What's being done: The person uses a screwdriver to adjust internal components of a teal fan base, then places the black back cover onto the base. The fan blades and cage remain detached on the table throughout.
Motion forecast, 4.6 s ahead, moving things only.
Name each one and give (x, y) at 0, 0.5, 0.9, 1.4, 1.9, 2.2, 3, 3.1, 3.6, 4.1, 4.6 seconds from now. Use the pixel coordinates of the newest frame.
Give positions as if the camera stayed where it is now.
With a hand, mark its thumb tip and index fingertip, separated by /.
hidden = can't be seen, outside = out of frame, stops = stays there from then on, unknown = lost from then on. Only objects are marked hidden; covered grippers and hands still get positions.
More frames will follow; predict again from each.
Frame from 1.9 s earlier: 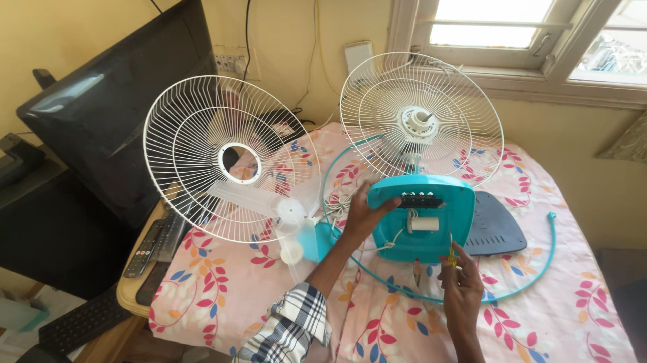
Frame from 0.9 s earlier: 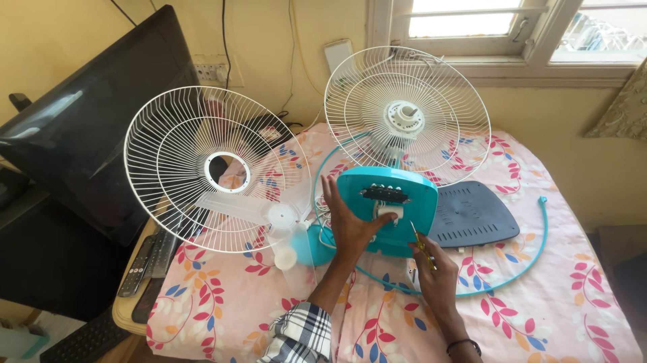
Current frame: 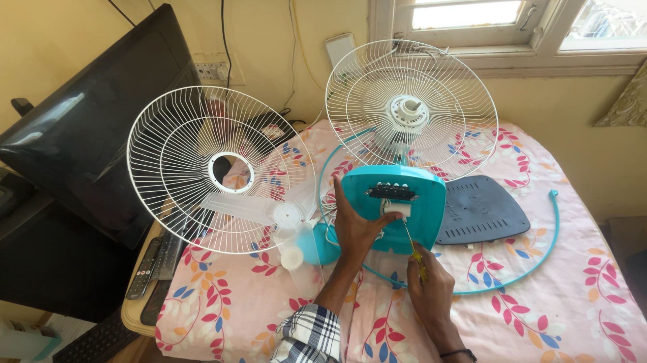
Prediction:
teal table fan body: (395, 203) (395, 202) (400, 203) (402, 202) (404, 202) (407, 204) (405, 204) (407, 204) stops
left hand: (401, 217)/(333, 178) (401, 217)/(335, 180) (406, 218)/(341, 184) (408, 221)/(345, 189) (402, 216)/(332, 176) (403, 217)/(340, 176) (403, 218)/(351, 177) stops
right hand: (413, 259)/(417, 244) (413, 260)/(416, 244) (412, 256)/(413, 245) (427, 251)/(418, 254) (417, 249)/(416, 249) (417, 251)/(416, 251) (432, 249)/(423, 251) (416, 252)/(422, 249) (423, 252)/(423, 250) stops

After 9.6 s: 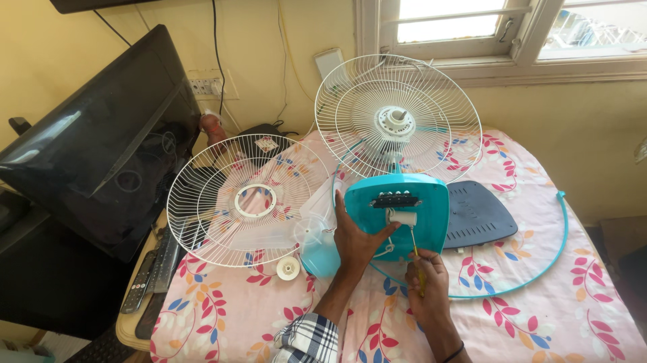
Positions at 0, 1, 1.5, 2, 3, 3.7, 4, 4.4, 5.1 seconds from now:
yellow-handled screwdriver: (418, 260) (416, 251) (415, 250) (417, 252) (414, 248) (414, 251) (415, 245) stops
left hand: (397, 225)/(336, 192) (407, 225)/(412, 165) (405, 221)/(409, 169) stops
right hand: (420, 258)/(421, 253) (414, 257)/(418, 249) (411, 255)/(416, 256) (411, 257)/(419, 252) (425, 250)/(408, 241) (412, 253)/(417, 243) (418, 249)/(408, 241) (426, 248)/(408, 240) (418, 250)/(418, 238)

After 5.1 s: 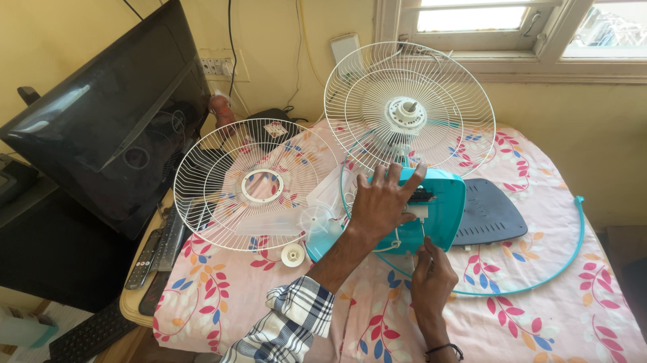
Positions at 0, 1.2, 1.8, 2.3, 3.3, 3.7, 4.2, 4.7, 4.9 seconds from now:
right hand: (426, 248)/(427, 236) (424, 249)/(429, 237) (436, 246)/(423, 237) (421, 251)/(422, 250) (434, 243)/(423, 242) (435, 246)/(425, 245) (423, 249)/(423, 243) (422, 252)/(430, 237) (423, 250)/(431, 236)

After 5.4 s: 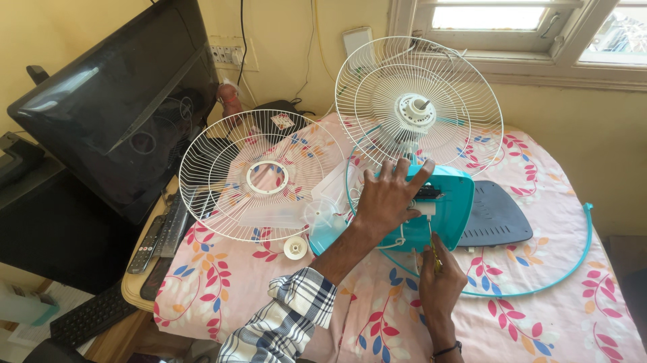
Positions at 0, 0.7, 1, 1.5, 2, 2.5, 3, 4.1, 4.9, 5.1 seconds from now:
yellow-handled screwdriver: (434, 249) (431, 231) (432, 238) (431, 239) (434, 242) (433, 236) (432, 241) (433, 235) (431, 242) (434, 252)
right hand: (428, 249)/(435, 234) (423, 252)/(433, 233) (428, 243)/(434, 228) (442, 243)/(427, 230) (431, 247)/(433, 246) (434, 242)/(435, 235) (444, 243)/(428, 237) (437, 240)/(428, 243) (439, 242)/(429, 241) (442, 246)/(431, 246)

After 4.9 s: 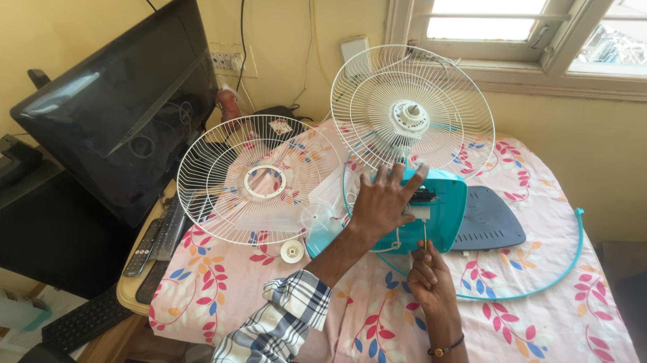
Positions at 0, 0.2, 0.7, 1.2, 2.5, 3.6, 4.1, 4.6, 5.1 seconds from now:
yellow-handled screwdriver: (425, 244) (428, 254) (432, 266) (431, 267) (472, 247) (451, 260) stops
left hand: (412, 217)/(424, 166) (410, 220)/(424, 165) (412, 222)/(419, 163) (375, 191)/(364, 171) (366, 222)/(361, 212) stops
right hand: (432, 244)/(423, 244) (435, 248)/(424, 248) (435, 253)/(428, 252) (435, 253)/(427, 252) (473, 245)/(509, 232) (483, 244)/(487, 242) (470, 243)/(475, 240) (472, 241)/(479, 233) (481, 234)/(499, 239)

